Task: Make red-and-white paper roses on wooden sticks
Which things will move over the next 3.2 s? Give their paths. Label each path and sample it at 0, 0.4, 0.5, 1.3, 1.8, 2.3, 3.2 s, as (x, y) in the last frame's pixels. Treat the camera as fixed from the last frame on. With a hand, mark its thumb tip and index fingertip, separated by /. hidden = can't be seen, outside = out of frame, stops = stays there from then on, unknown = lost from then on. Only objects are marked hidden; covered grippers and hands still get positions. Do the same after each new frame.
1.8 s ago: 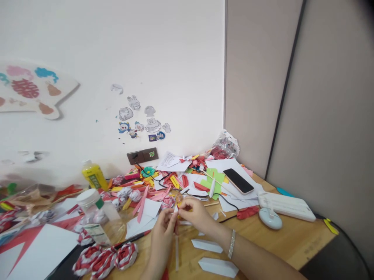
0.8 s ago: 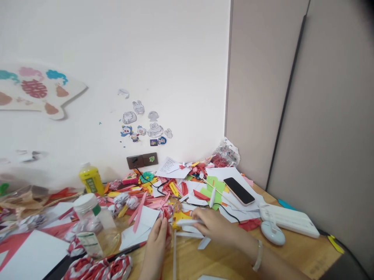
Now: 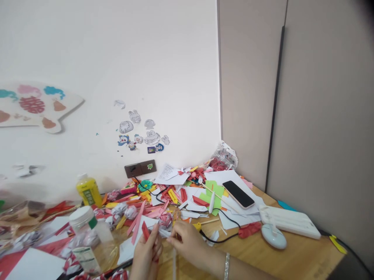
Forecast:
stack of red and white folded paper strips: (146, 235) (157, 235) (157, 237) (166, 242) (166, 235) (170, 235) (157, 235)
white folded paper strip: (167, 234) (168, 227) (170, 224) hidden hidden hidden hidden
red folded paper strip: (200, 201) (200, 201) (200, 201) (200, 201) (200, 201) (198, 201) (168, 235)
left hand: (159, 223)/(153, 241) (157, 223)/(163, 236) (157, 225)/(164, 234) (170, 229)/(171, 229) (170, 228)/(170, 239) (177, 231)/(176, 241) (167, 226)/(165, 235)
right hand: (170, 241)/(172, 242) (175, 233)/(172, 229) (175, 230)/(172, 226) (171, 237)/(166, 231) (176, 219)/(170, 207) (204, 200)/(203, 202) (168, 238)/(166, 236)

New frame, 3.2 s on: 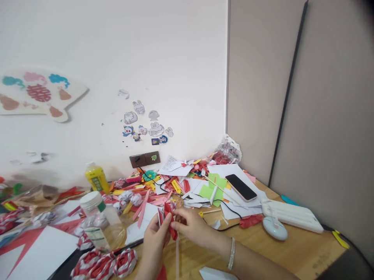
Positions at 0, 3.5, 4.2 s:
stack of red and white folded paper strips: (161, 220) (170, 226) (177, 227)
left hand: (171, 212)/(169, 221) (166, 218)/(171, 213) (183, 221)/(186, 223)
right hand: (171, 224)/(169, 222) (176, 228)/(176, 235) (177, 215)/(175, 220)

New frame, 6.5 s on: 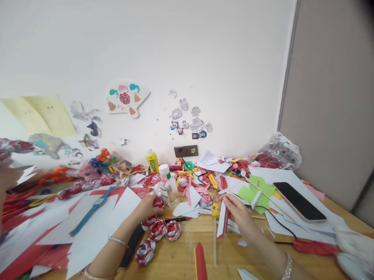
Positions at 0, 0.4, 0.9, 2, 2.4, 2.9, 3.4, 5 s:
stack of red and white folded paper strips: (223, 218) (222, 220) (221, 224) (221, 225) (221, 225) (233, 221) (241, 217) hidden
red-and-white paper rose: (146, 252) (146, 252) (162, 254) (158, 247) stops
red-and-white paper rose: (158, 203) (153, 203) hidden (143, 248) stops
yellow hot glue gun: (216, 210) (216, 210) (216, 210) (216, 210) (216, 210) (216, 210) (223, 213) hidden
left hand: (160, 208)/(159, 200) (156, 204)/(154, 199) (165, 265)/(158, 241) (157, 258)/(143, 236) (176, 262)/(170, 241) (185, 236)/(190, 223) (220, 226)/(220, 218) unknown
right hand: (223, 197)/(219, 201) (222, 198)/(218, 203) (220, 202)/(217, 205) (219, 203)/(216, 206) (219, 203)/(217, 206) (225, 198)/(224, 202) (231, 191)/(235, 201) (179, 167)/(179, 163)

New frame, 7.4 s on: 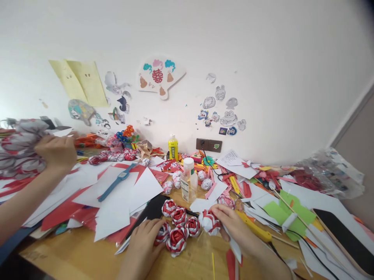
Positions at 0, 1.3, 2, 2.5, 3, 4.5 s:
stack of red and white folded paper strips: (234, 245) hidden (262, 242) (250, 225) (253, 234) (255, 239)
red-and-white paper rose: (176, 240) (173, 237) (198, 252) stops
red-and-white paper rose: (161, 233) (163, 220) (168, 217) stops
red-and-white paper rose: (210, 222) (188, 241) (195, 242) stops
left hand: (163, 239)/(166, 223) (172, 242)/(170, 221) (254, 240)/(249, 222) (257, 231)/(249, 240) (256, 233)/(252, 248) (258, 235)/(256, 249)
right hand: (211, 207)/(210, 218) (181, 255)/(181, 232) (255, 213)/(248, 211) (256, 217)/(247, 215) (256, 221)/(250, 224) (257, 229)/(254, 233)

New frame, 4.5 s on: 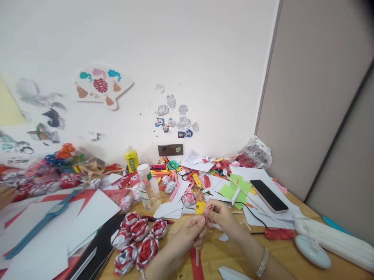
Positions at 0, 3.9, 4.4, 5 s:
stack of red and white folded paper strips: (205, 220) hidden (185, 203) (186, 207)
red folded paper strip: hidden (248, 183) (207, 195) (196, 210)
right hand: (204, 209)/(206, 216) (254, 187)/(249, 186) (215, 195)/(212, 198) (201, 212)/(194, 210)

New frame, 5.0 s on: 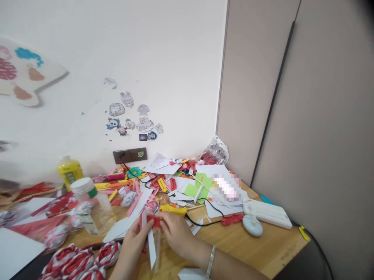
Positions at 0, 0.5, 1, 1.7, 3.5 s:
red folded paper strip: (155, 221) (156, 214) (160, 227) (160, 224) (152, 227)
left hand: (157, 218)/(153, 222) (154, 213)/(153, 212) (155, 217)/(152, 215) (154, 217)/(152, 211) (148, 211)/(153, 219)
right hand: (161, 222)/(154, 222) (166, 217)/(162, 219) (160, 224)/(158, 227) (158, 222)/(157, 228) (183, 217)/(180, 218)

